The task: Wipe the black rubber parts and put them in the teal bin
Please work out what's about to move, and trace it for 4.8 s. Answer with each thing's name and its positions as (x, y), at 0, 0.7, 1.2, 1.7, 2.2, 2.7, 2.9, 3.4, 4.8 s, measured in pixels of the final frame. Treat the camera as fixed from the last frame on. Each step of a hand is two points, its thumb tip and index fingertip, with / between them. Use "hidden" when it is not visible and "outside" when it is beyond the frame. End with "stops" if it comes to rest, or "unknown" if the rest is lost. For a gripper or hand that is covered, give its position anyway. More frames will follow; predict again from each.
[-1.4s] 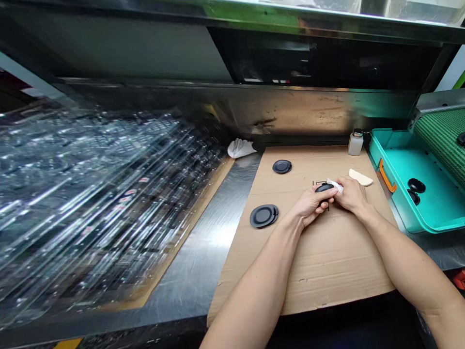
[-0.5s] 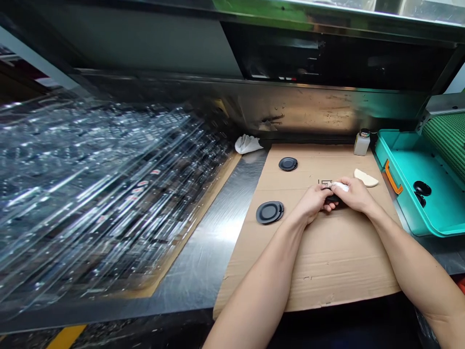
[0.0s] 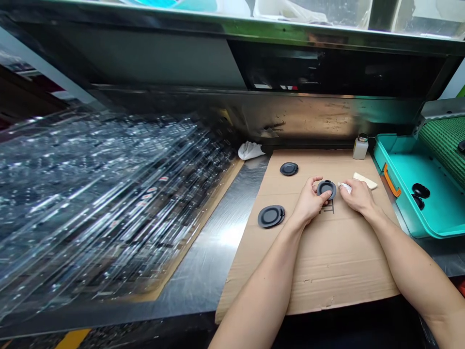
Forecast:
black round rubber part: (326, 190) (330, 189) (330, 191) (306, 203) (310, 223) (308, 224) (295, 216) (275, 211) hidden
black round rubber part: (462, 146) (462, 146) hidden hidden hidden hidden hidden hidden outside
small white cloth: (345, 187) (340, 191) (342, 191) (342, 191) (343, 190) (342, 191) (342, 191) (342, 191) (351, 223)
left hand: (332, 192)/(324, 178) (331, 192)/(333, 182) (344, 194)/(339, 188) (291, 183)/(320, 195) (294, 201)/(324, 211) (294, 202)/(324, 212) (290, 205)/(301, 203) (288, 217)/(279, 200) outside

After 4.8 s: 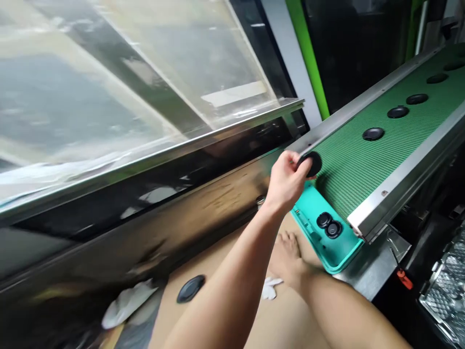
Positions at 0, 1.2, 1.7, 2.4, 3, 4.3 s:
black round rubber part: (310, 164) (240, 265) (240, 273) (242, 268) (243, 274) (207, 288)
cream half-round sponge: hidden (226, 282) (231, 267) (244, 278) (238, 263) (259, 246)
left hand: (310, 159)/(301, 163) (232, 268)/(243, 251) (237, 267)/(245, 254) (232, 269)/(244, 259) (237, 267)/(244, 265) (232, 295)/(177, 288)
right hand: (268, 252)/(265, 249) (234, 286)/(226, 273) (241, 271)/(234, 260) (243, 269)/(246, 265) (246, 261)/(252, 258) (262, 244)/(267, 238)

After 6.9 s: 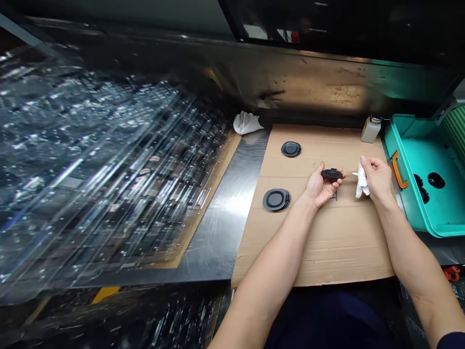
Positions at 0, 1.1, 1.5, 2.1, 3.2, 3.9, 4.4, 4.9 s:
black round rubber part: (332, 174) (341, 185) (342, 186) (337, 181) (289, 198) hidden hidden hidden
stack of black rubber parts: (277, 201) (277, 201) (277, 201) (277, 201) hidden hidden (294, 202) (329, 330)
small white cloth: (361, 180) (352, 177) (351, 177) (351, 175) (355, 185) stops
orange air blow gun: (452, 273) (452, 273) (452, 273) (452, 273) (452, 273) (452, 273) (443, 276) (456, 304)
left hand: (323, 163)/(341, 169) (341, 165)/(344, 187) (342, 167)/(343, 191) (331, 166)/(343, 175) (289, 179)/(296, 191) unknown
right hand: (361, 155)/(363, 162) (346, 175)/(343, 176) (347, 173)/(343, 175) (349, 170)/(345, 173) (358, 169)/(355, 172) (374, 170)/(371, 173) (438, 283)/(447, 280) (444, 300)/(449, 285)

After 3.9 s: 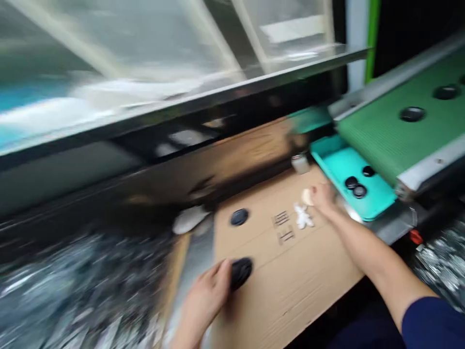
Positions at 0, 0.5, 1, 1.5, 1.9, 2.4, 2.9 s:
stack of black rubber parts: hidden (256, 259) outside (337, 301) (330, 310) (325, 311) (323, 318)
orange air blow gun: (416, 236) (421, 238) (435, 257) (375, 344) (367, 329) (362, 337) (364, 325)
right hand: (316, 187)/(318, 191) (418, 248)/(426, 240) (422, 261)/(424, 244) outside (363, 339)/(376, 339) (360, 343)/(373, 345) (361, 334)/(374, 341)

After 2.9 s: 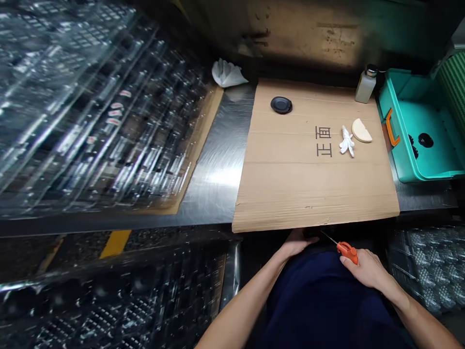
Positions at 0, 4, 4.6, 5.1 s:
black round rubber part: outside outside outside (363, 98)
orange air blow gun: (347, 252) (431, 221) stops
left hand: (321, 240)/(318, 229) (279, 200)/(271, 195) outside (377, 99)/(366, 86)
right hand: (344, 256)/(349, 265) (354, 158)/(350, 160) unknown

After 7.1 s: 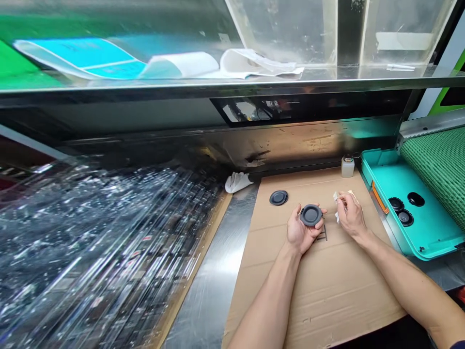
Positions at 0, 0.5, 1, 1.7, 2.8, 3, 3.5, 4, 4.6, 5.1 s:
black round rubber part: (311, 215) (319, 228) (321, 228) (324, 227) (319, 219) (318, 218) (310, 218) (312, 217) (314, 218) (312, 214)
small white cloth: (340, 204) (319, 214) (322, 215) (326, 216) (335, 221) (342, 214) (334, 221) (338, 216) hidden hidden
left hand: (304, 204)/(318, 205) (316, 206)/(328, 219) (314, 205)/(330, 223) (319, 208)/(328, 232) (332, 226)/(321, 208) (319, 210)/(320, 205) (302, 209)/(319, 212) (301, 206)/(321, 208) (302, 200)/(319, 205) (304, 201)/(321, 201)
right hand: (340, 201)/(337, 202) (324, 218)/(317, 215) (325, 217)/(322, 220) (326, 219)/(326, 224) (329, 213)/(327, 214) (336, 205)/(335, 206) (328, 220)/(326, 221) (333, 206)/(332, 208) (352, 151)/(352, 152) (351, 152)/(352, 154)

